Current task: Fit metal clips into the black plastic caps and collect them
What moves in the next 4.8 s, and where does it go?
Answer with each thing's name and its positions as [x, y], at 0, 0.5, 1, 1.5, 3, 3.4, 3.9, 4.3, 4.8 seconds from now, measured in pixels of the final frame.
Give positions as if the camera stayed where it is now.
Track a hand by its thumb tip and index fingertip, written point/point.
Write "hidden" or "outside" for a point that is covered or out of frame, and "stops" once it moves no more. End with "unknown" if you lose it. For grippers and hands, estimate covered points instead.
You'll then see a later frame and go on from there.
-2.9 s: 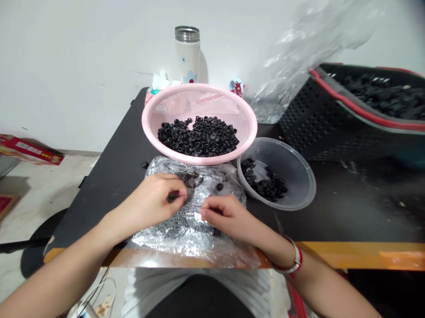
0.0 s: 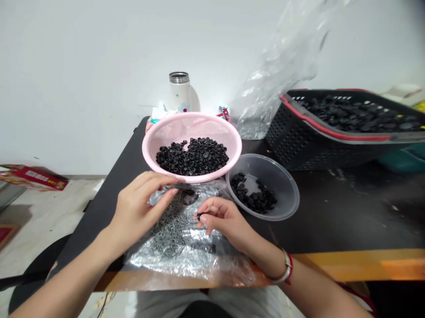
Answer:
black plastic cap base: [199, 216] [202, 216] [204, 213] [206, 211] [200, 216] [202, 215] [198, 218] [199, 217] [198, 221]
round black plastic cap: hidden hidden [198, 178] [191, 210] [195, 216] [197, 215] [195, 215] [197, 217] [196, 220]
left hand: [175, 191]/[178, 184] [183, 163]/[191, 166] [196, 178]/[200, 171] [192, 215]/[193, 205] [198, 222]/[199, 214] [198, 220]/[203, 212] [199, 222]/[204, 214] [197, 220]/[204, 214] [195, 224]/[206, 211]
right hand: [198, 219]/[199, 215] [199, 219]/[201, 215] [200, 219]/[202, 211] [203, 218]/[204, 211] [198, 220]/[198, 216] [198, 220]/[204, 217] [199, 222]/[200, 220] [197, 223]/[205, 213] [195, 231]/[194, 224]

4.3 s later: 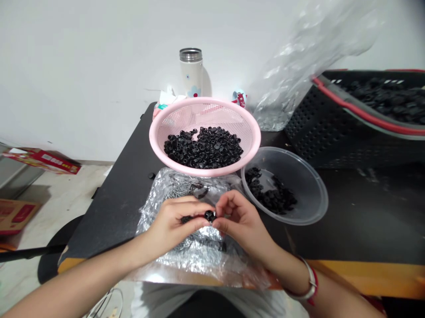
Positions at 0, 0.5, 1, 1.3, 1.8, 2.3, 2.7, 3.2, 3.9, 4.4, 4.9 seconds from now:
handful of black plastic caps: [187, 219] [189, 223] [187, 223] [187, 225] [187, 228] [184, 233] [175, 208] hidden hidden hidden hidden
black plastic cap base: [212, 216] [210, 220] [210, 224] [210, 226] [208, 230] [208, 229] [220, 201] [222, 199] [217, 206] stops
round black plastic cap: [209, 216] [208, 219] [207, 223] [207, 225] [206, 229] [207, 229] [220, 201] [222, 199] [217, 206] stops
left hand: [209, 219]/[216, 212] [207, 223]/[220, 210] [208, 227]/[219, 218] [210, 229]/[219, 220] [211, 236]/[218, 220] [213, 232]/[219, 221] [199, 201]/[204, 192] [195, 201]/[199, 200] [195, 211]/[196, 209] [194, 204]/[204, 201] [201, 206]/[208, 207]
right hand: [209, 223]/[218, 211] [207, 231]/[206, 223] [208, 235]/[209, 231] [207, 235]/[207, 232] [206, 238]/[208, 239] [207, 231]/[204, 235] [224, 206]/[210, 196] [232, 208]/[216, 203] [263, 194]/[253, 185] [267, 178]/[264, 181] [259, 187]/[250, 181]

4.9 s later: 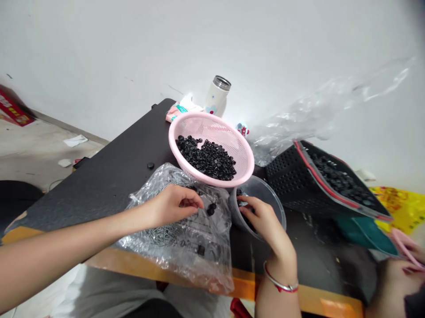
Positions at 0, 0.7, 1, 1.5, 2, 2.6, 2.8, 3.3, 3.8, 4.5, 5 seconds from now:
black plastic cap base: hidden hidden hidden [223, 219] [202, 215] [204, 218] [205, 216] [205, 221] [205, 221] [207, 219] [216, 217]
round black plastic cap: hidden hidden hidden hidden hidden hidden hidden hidden hidden [220, 158] [205, 208]
left hand: [196, 207]/[201, 209] [201, 209]/[202, 204] [201, 212]/[203, 205] [202, 210]/[202, 206] [202, 211]/[201, 210] [203, 215]/[202, 217] [202, 213]/[208, 198] [214, 175]/[221, 181] [208, 176]/[212, 177] [222, 162]/[226, 158] [205, 215]/[210, 201]
right hand: [242, 205]/[235, 198] [239, 211]/[234, 211] [241, 210]/[237, 212] [223, 219]/[222, 214] [203, 217]/[199, 211] [205, 218]/[202, 214] [208, 219]/[203, 213] [208, 222]/[202, 217] [207, 224]/[202, 217] [210, 222]/[204, 216] [216, 222]/[215, 215]

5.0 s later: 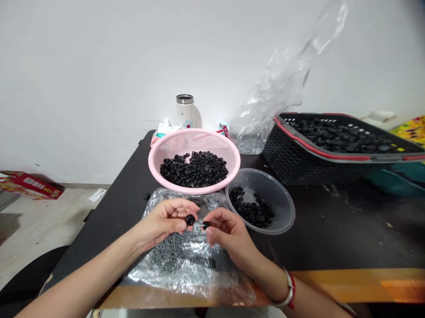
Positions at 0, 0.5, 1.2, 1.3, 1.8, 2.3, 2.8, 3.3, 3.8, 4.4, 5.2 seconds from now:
handful of black plastic caps: hidden hidden [177, 227] [177, 228] [177, 228] [178, 228] [180, 229] [173, 226] [166, 222] hidden hidden
black plastic cap base: [205, 225] [205, 228] [203, 230] [202, 230] [202, 229] [202, 228] [201, 230] [198, 240] [215, 219] hidden hidden
round black plastic cap: [190, 220] [195, 225] [196, 229] [197, 229] [198, 227] [199, 227] [198, 230] [197, 240] [215, 219] hidden hidden
left hand: [189, 227]/[195, 211] [197, 234]/[196, 222] [197, 235]/[198, 226] [197, 236]/[198, 227] [200, 233]/[199, 223] [200, 231]/[203, 225] [201, 231]/[207, 223] [200, 238]/[213, 230] [188, 216]/[196, 208] [175, 203]/[188, 209] [208, 253]/[205, 241]
right hand: [204, 230]/[205, 223] [202, 233]/[205, 227] [201, 235]/[204, 230] [200, 235]/[204, 230] [198, 234]/[202, 230] [198, 232]/[205, 226] [198, 235]/[193, 234] [200, 241]/[198, 246] [212, 223]/[205, 219] [214, 218]/[205, 214] [264, 172]/[256, 161]

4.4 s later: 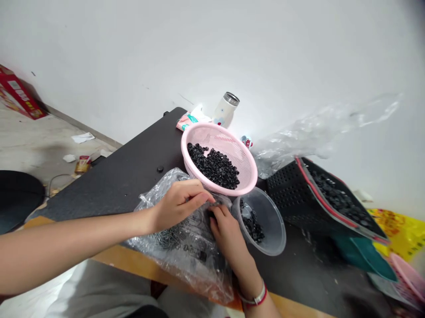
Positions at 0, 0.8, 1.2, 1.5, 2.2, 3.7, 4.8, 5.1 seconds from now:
handful of black plastic caps: hidden hidden hidden hidden hidden [188, 209] [196, 217] hidden
left hand: [208, 193]/[213, 203] [208, 247]/[206, 235] [194, 263]/[201, 235] [193, 262]/[203, 233] [187, 215]/[189, 220] [205, 209]/[210, 212] [208, 228]/[214, 219] [212, 186]/[215, 183]
right hand: [215, 217]/[207, 210] [292, 203]/[287, 189] [217, 222]/[208, 203] [221, 225]/[207, 206] [251, 229]/[244, 229] [207, 225]/[205, 214] [212, 230]/[204, 223] [211, 227]/[206, 218]

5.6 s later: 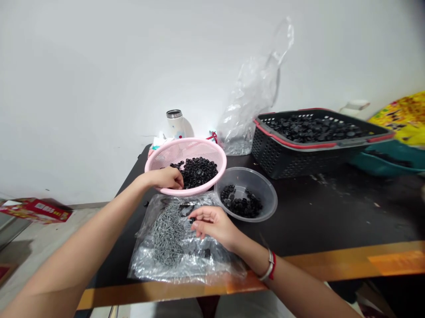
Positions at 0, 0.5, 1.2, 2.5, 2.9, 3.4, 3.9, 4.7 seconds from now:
black plastic cap base: [192, 220] [193, 218] [194, 218] [195, 221] [194, 220] [193, 219] [193, 220] [190, 230]
round black plastic cap: hidden [184, 187] [187, 216] [191, 219] [190, 217] [190, 218] [190, 218] [189, 230]
left hand: [178, 189]/[181, 192] [184, 188]/[186, 184] [187, 221]/[191, 211] [192, 226]/[195, 215] [193, 223]/[196, 215] [193, 223]/[196, 217] [193, 223]/[197, 217] [187, 225]/[199, 222]
right hand: [189, 226]/[189, 219] [190, 223]/[191, 217] [191, 222]/[195, 218] [189, 224]/[196, 222] [191, 222]/[192, 220] [191, 220]/[191, 218] [188, 222]/[194, 221] [189, 229]/[191, 238]

